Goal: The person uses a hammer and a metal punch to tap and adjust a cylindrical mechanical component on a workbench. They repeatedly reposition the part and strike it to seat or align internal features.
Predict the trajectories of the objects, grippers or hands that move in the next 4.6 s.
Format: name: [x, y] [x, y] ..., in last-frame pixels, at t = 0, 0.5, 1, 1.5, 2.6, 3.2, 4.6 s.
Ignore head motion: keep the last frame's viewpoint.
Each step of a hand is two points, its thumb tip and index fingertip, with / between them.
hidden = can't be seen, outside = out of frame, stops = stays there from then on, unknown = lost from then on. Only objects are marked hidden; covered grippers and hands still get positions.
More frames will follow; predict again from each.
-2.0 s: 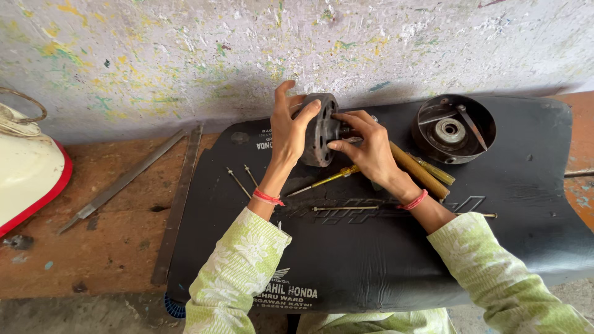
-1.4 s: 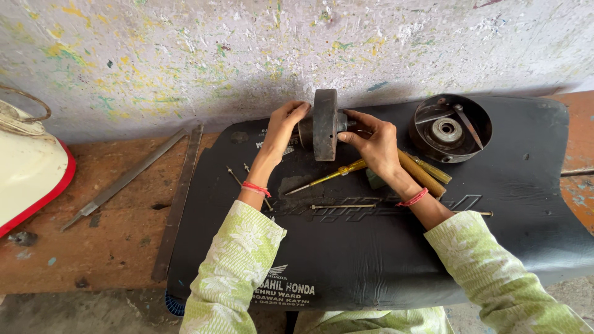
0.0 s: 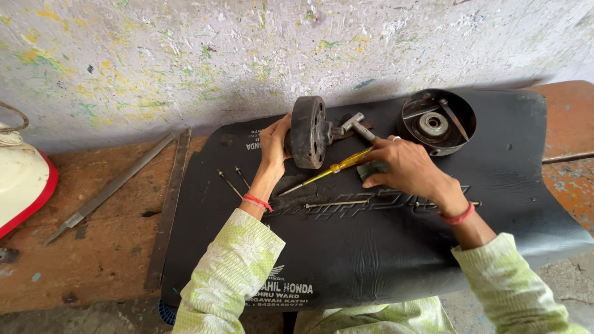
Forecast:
dark green sandpaper piece: [370, 172] [382, 152] [327, 127] [326, 138] [334, 139] [318, 148] [333, 143]
left hand: [289, 116]/[299, 117] [288, 116]/[298, 116] [286, 117]/[298, 118] [286, 115]/[299, 121] [292, 119]/[298, 124] [279, 114]/[292, 121] [292, 113]/[293, 135]
right hand: [365, 186]/[365, 159] [379, 138]/[383, 135] [340, 131]/[339, 130] [332, 143]/[334, 125] [331, 139]/[341, 140] [323, 145]/[336, 139] [340, 151]/[345, 138]

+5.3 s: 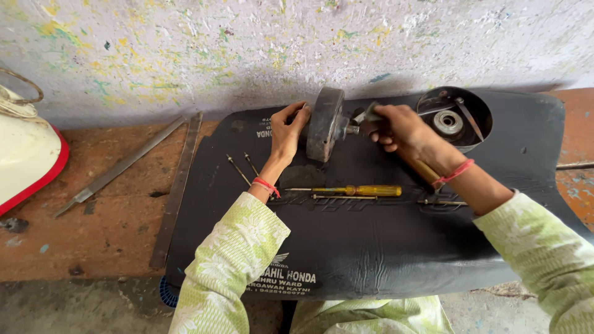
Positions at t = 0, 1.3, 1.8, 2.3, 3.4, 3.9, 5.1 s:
dark green sandpaper piece: [370, 118] [356, 131] [354, 124] [351, 120] [348, 122] [344, 125] [358, 135]
left hand: [307, 109]/[308, 103] [297, 103]/[306, 122] [301, 103]/[311, 112] [296, 102]/[308, 111] [295, 102]/[307, 114] [300, 104]/[310, 120] [306, 107]/[310, 103]
right hand: [382, 107]/[375, 123] [356, 125]/[356, 116] [348, 137]/[353, 111] [349, 133]/[350, 111] [352, 132]/[347, 110] [355, 125]/[349, 112] [356, 127]/[359, 121]

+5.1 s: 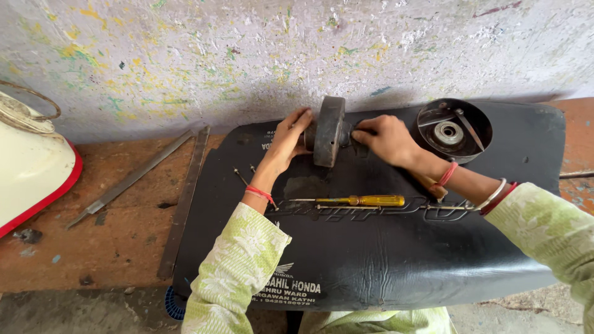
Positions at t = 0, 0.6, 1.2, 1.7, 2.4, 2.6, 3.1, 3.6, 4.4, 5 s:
dark green sandpaper piece: [358, 142] [362, 135] [364, 130] [388, 127] [353, 136] [351, 124] [395, 107] [362, 133] [363, 135] [404, 113]
left hand: [307, 115]/[311, 112] [317, 134]/[317, 109] [316, 138]/[318, 108] [314, 130]/[316, 107] [308, 114]/[318, 124] [300, 110]/[322, 111] [300, 120]/[327, 118] [311, 119]/[337, 118] [314, 125]/[334, 124] [315, 125]/[329, 123]
right hand: [357, 134]/[359, 129] [356, 131]/[357, 130] [362, 133]/[358, 142] [389, 117]/[383, 107] [357, 145]/[355, 131] [345, 126]/[348, 110] [392, 91]/[381, 101] [336, 151]/[337, 111] [340, 150]/[341, 116] [414, 81]/[402, 96]

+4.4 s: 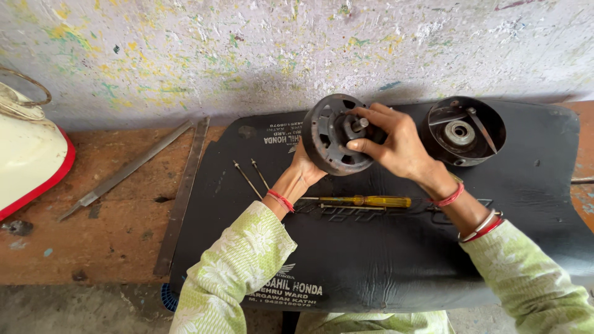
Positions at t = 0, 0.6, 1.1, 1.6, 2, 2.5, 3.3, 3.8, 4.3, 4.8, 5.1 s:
round dark metal motor housing with shaft: [340, 135] [346, 129] [348, 131] [350, 133] [350, 132] [349, 132] [349, 133] [347, 133] [351, 135] [350, 141] [343, 140]
dark green sandpaper piece: [373, 133] [414, 111] [377, 119] [383, 125] [386, 121] [383, 120] [381, 123] [372, 125] [387, 130] [382, 145] [370, 145]
left hand: [320, 120]/[341, 120] [321, 121]/[334, 119] [320, 120]/[338, 121] [322, 120]/[338, 122] [322, 120]/[337, 121] [321, 120]/[337, 120] [322, 121]/[336, 120] [320, 121]/[336, 120] [324, 121]/[339, 124] [339, 121]/[342, 116] [326, 119]/[336, 122]
right hand: [349, 148]/[351, 112] [427, 78]/[414, 94] [365, 118]/[376, 107] [375, 136]/[375, 117] [376, 132]/[378, 115] [375, 128]/[375, 111] [374, 129]/[378, 114] [379, 131]/[369, 116] [382, 137]/[387, 128] [376, 145]/[379, 144] [392, 161]/[372, 147]

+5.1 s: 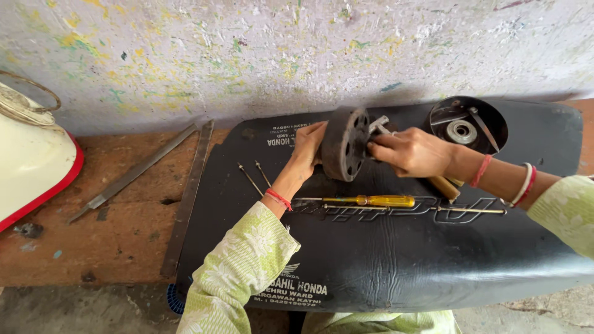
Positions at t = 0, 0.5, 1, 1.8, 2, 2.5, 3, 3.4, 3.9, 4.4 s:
dark green sandpaper piece: [372, 148] [376, 137] [372, 133] [376, 132] [373, 133] [368, 129] [376, 125] [371, 127] [378, 141] [380, 139]
right hand: [394, 164]/[374, 150] [388, 157]/[368, 121] [380, 145]/[371, 127] [374, 143]/[376, 109] [396, 149]/[373, 126] [393, 135]/[370, 124] [375, 133]/[379, 131] [386, 147]/[374, 135] [384, 161]/[376, 151] [379, 140]/[382, 141]

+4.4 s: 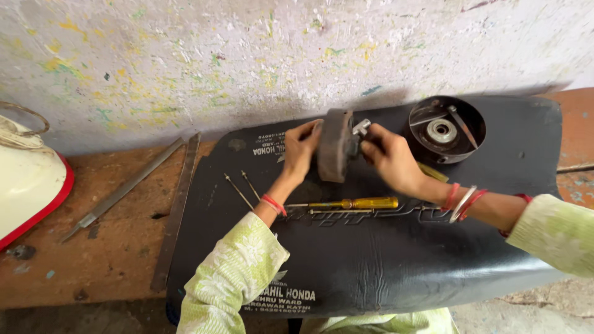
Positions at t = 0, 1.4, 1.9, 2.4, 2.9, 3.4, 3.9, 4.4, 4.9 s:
round dark metal motor housing with shaft: [335, 146] [340, 144] [352, 144] [346, 148] [342, 149] [336, 149] [337, 156] [340, 152] [329, 152]
dark green sandpaper piece: [366, 142] [371, 141] [383, 136] [378, 144] [370, 148] [363, 148] [375, 148] [371, 152] [356, 150]
left hand: [320, 126]/[324, 122] [314, 120]/[330, 120] [333, 155]/[339, 124] [336, 153]/[338, 126] [329, 141]/[338, 134] [325, 136]/[331, 124] [328, 144]/[330, 129] [328, 135]/[330, 128] [314, 127]/[323, 143]
right hand: [365, 143]/[368, 144] [377, 152]/[378, 141] [374, 141]/[375, 144] [375, 144]/[379, 145] [382, 158]/[379, 155] [374, 155]/[375, 151] [370, 154]/[372, 154] [371, 154]/[373, 148] [367, 161]/[361, 157]

